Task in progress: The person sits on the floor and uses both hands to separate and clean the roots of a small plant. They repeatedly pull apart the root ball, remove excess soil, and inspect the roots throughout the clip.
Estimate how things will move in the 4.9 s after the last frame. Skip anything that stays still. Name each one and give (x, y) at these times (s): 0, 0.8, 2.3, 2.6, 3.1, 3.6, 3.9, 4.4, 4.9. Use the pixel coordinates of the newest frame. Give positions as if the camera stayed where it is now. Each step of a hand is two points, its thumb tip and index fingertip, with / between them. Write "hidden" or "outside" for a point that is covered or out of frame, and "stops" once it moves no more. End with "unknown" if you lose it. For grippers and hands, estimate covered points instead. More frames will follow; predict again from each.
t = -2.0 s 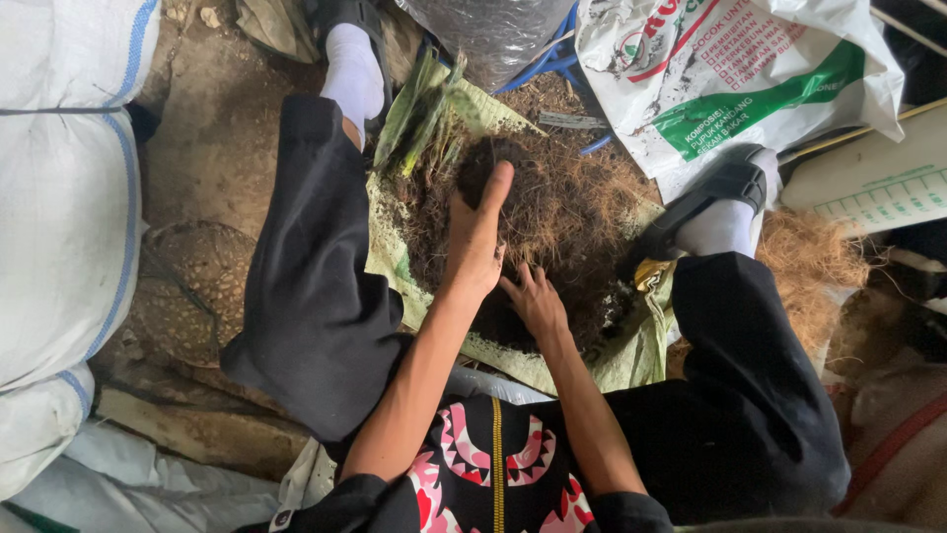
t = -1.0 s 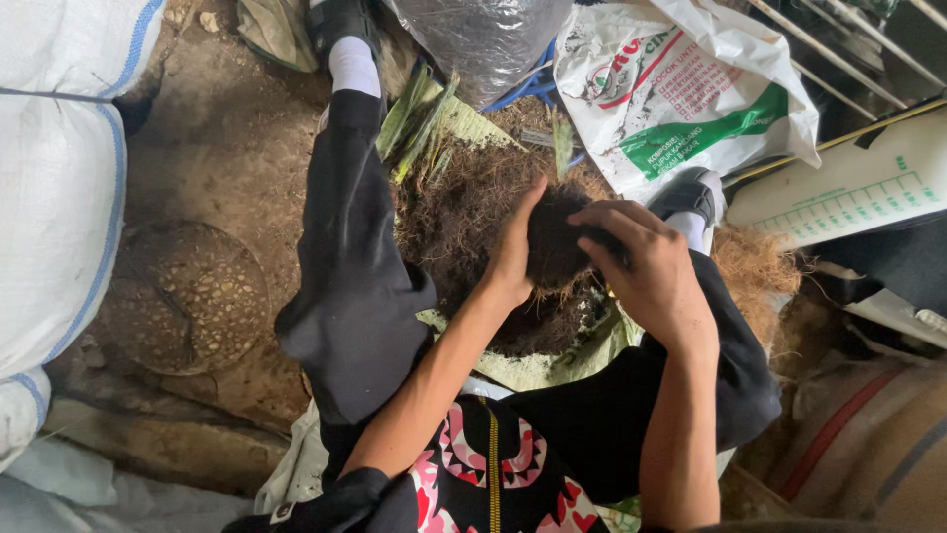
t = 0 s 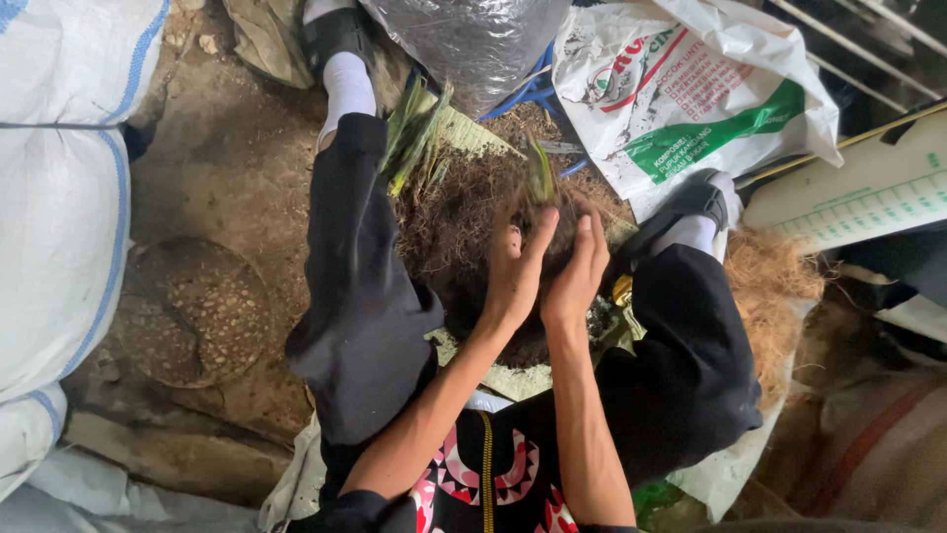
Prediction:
small plant with soil and fiber root ball: (543, 231) (569, 258) (446, 210) (463, 217) (272, 285) (293, 309) (313, 339) (415, 396) (469, 373)
left hand: (551, 221)/(542, 200) (607, 253)/(585, 227) (455, 195)/(405, 173) (481, 212)/(450, 178) (269, 289)/(248, 200) (282, 318)/(276, 227) (305, 352)/(287, 251) (418, 411)/(416, 306) (472, 382)/(476, 283)
right hand: (586, 218)/(567, 194) (616, 221)/(571, 223) (455, 258)/(477, 213) (461, 247)/(481, 218) (382, 214)/(389, 200) (448, 89)/(452, 93) (455, 163)/(471, 162) (496, 193)/(501, 173) (468, 169)/(467, 175)

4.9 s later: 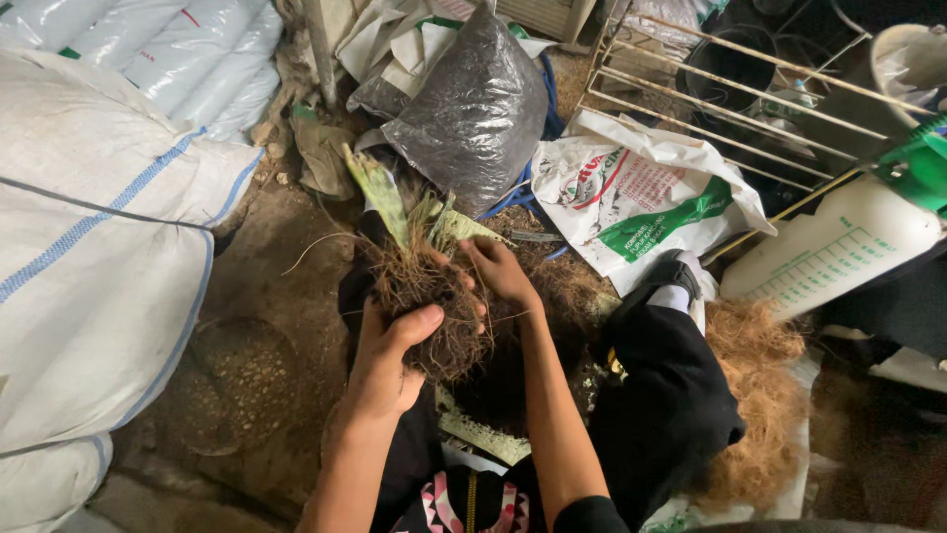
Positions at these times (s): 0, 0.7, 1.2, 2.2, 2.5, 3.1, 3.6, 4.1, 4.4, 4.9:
small plant with soil and fiber root ball: (432, 315) (491, 278) (494, 273) (517, 285) (506, 270) (528, 326) (548, 316) (548, 311) (545, 319) (471, 266)
left hand: (431, 313)/(437, 265) (456, 234)/(460, 243) (499, 256)/(495, 245) (512, 265)/(515, 265) (525, 272)/(512, 248) (563, 300)/(541, 312) (589, 318)/(557, 319) (577, 316)/(554, 298) (580, 327)/(549, 320) (496, 261)/(479, 251)
right hand: (461, 248)/(462, 255) (479, 365)/(485, 341) (534, 294)/(542, 265) (531, 275)/(544, 253) (543, 271)/(539, 253) (587, 321)/(537, 316) (611, 280)/(539, 263) (606, 290)/(541, 268) (600, 286)/(540, 272) (562, 266)/(548, 254)

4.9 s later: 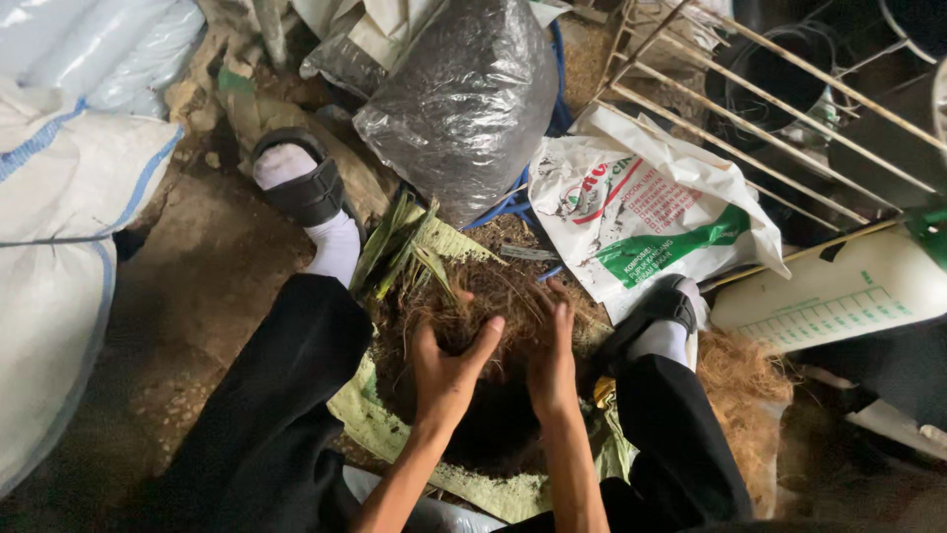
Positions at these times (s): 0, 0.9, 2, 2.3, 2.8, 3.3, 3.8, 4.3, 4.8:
small plant with soil and fiber root ball: (462, 326) (462, 341) (507, 345) (517, 342) (490, 352) (474, 349) (491, 350) (507, 357) (516, 362)
left hand: (495, 326)/(471, 303) (417, 328)/(424, 319) (491, 324)/(502, 301) (529, 342)/(503, 295) (488, 328)/(462, 292) (465, 319)/(426, 308) (500, 333)/(460, 301) (484, 318)/(498, 302) (520, 356)/(497, 320)
right hand: (569, 317)/(549, 291) (465, 384)/(476, 351) (529, 380)/(534, 330) (548, 334)/(551, 305) (534, 324)/(544, 302) (481, 430)/(465, 399) (522, 342)/(526, 330) (542, 363)/(542, 334) (560, 369)/(550, 327)

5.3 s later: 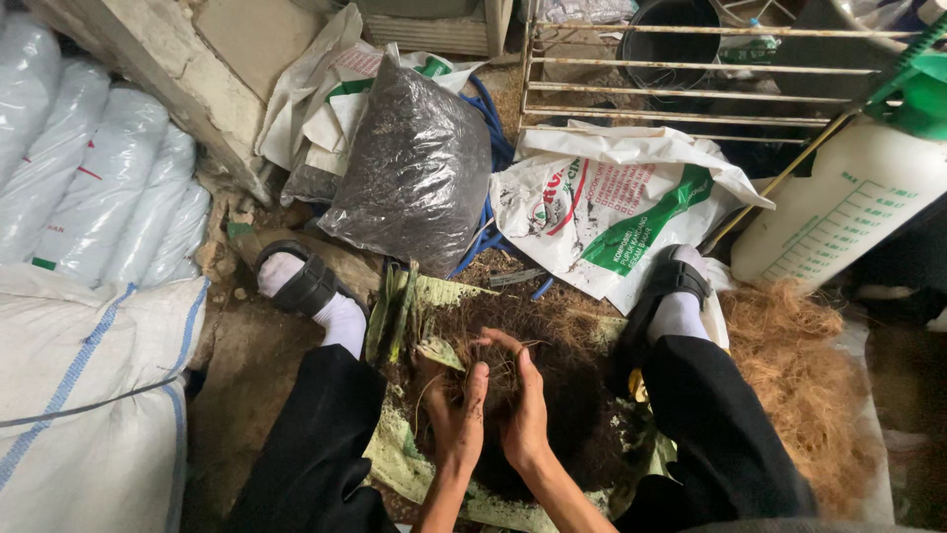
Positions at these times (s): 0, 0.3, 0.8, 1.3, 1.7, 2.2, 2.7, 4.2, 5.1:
small plant with soil and fiber root ball: (485, 379) (499, 391) (517, 394) (516, 399) (487, 366) (450, 374) (452, 371) (483, 369) (478, 360)
left hand: (481, 366)/(472, 346) (527, 392)/(517, 379) (549, 398)/(533, 380) (542, 398)/(525, 392) (508, 373)/(485, 345) (421, 367)/(415, 358) (398, 353)/(436, 335) (496, 357)/(488, 338) (411, 360)/(428, 348)
right hand: (524, 353)/(486, 337) (554, 362)/(490, 331) (575, 348)/(486, 334) (551, 337)/(501, 314) (550, 340)/(505, 310) (480, 424)/(482, 371) (508, 451)/(498, 427) (501, 377)/(505, 328) (510, 444)/(517, 388)

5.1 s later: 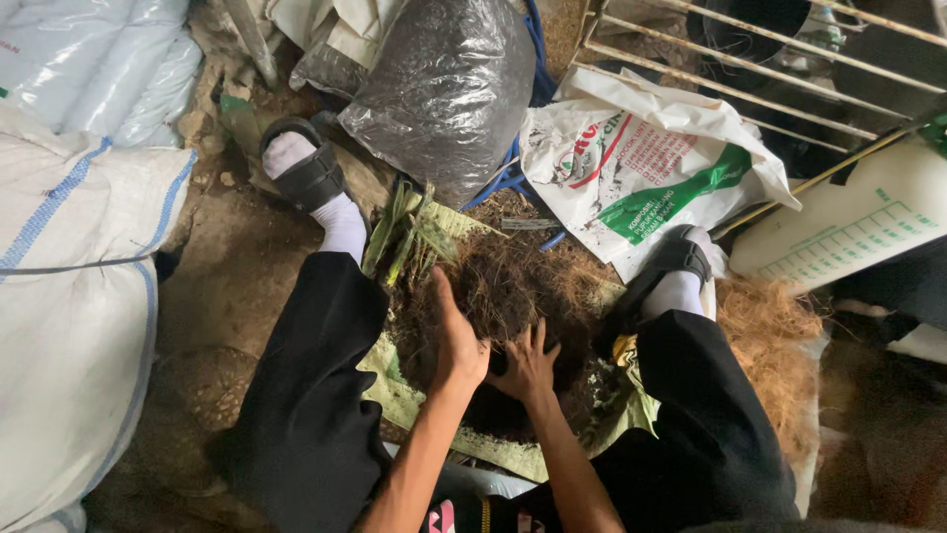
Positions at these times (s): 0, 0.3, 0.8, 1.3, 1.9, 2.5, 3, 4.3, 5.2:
small plant with soil and fiber root ball: (496, 296) (498, 297) (498, 305) (518, 323) (518, 328) (512, 307) (513, 316) (491, 307) (494, 317)
left hand: (433, 281)/(438, 273) (447, 271)/(456, 265) (503, 290)/(451, 284) (480, 277)/(482, 258) (493, 284)/(481, 261) (516, 294)/(516, 274) (492, 282)/(484, 277) (448, 275)/(452, 275) (487, 299)/(488, 290)
right hand: (484, 381)/(502, 330) (485, 385)/(490, 340) (503, 353)/(499, 320) (532, 346)/(512, 291) (515, 317)/(507, 279) (546, 293)/(549, 270) (542, 295)/(552, 276) (567, 323)/(557, 317) (513, 343)/(523, 301)

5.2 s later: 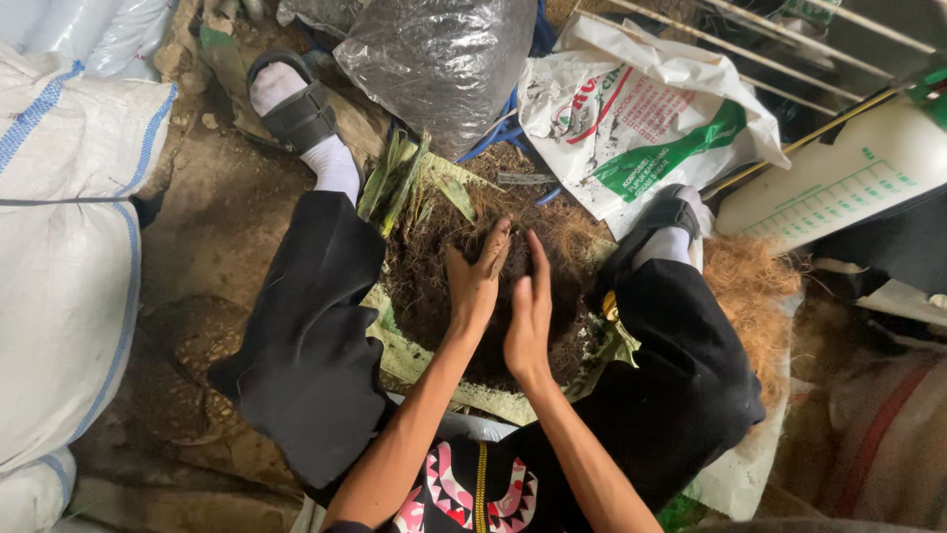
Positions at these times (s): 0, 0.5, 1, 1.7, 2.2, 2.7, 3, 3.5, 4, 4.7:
small plant with soil and fiber root ball: (500, 255) (499, 265) (531, 286) (536, 276) (524, 299) (500, 297) (497, 281) (461, 266) (481, 245) (524, 252)
left hand: (493, 237)/(492, 232) (527, 253)/(518, 242) (569, 294)/(560, 260) (569, 268)/(550, 247) (556, 283)/(551, 285) (532, 293)/(508, 293) (519, 286)/(502, 267) (465, 252)/(418, 239) (467, 234)/(445, 212) (497, 224)/(512, 204)
right hand: (522, 276)/(532, 237) (542, 267)/(528, 238) (576, 279)/(531, 266) (588, 274)/(548, 246) (581, 270)/(534, 244) (539, 280)/(498, 268) (536, 279)/(506, 263) (505, 286)/(539, 254) (477, 321)/(479, 278) (528, 274)/(540, 235)

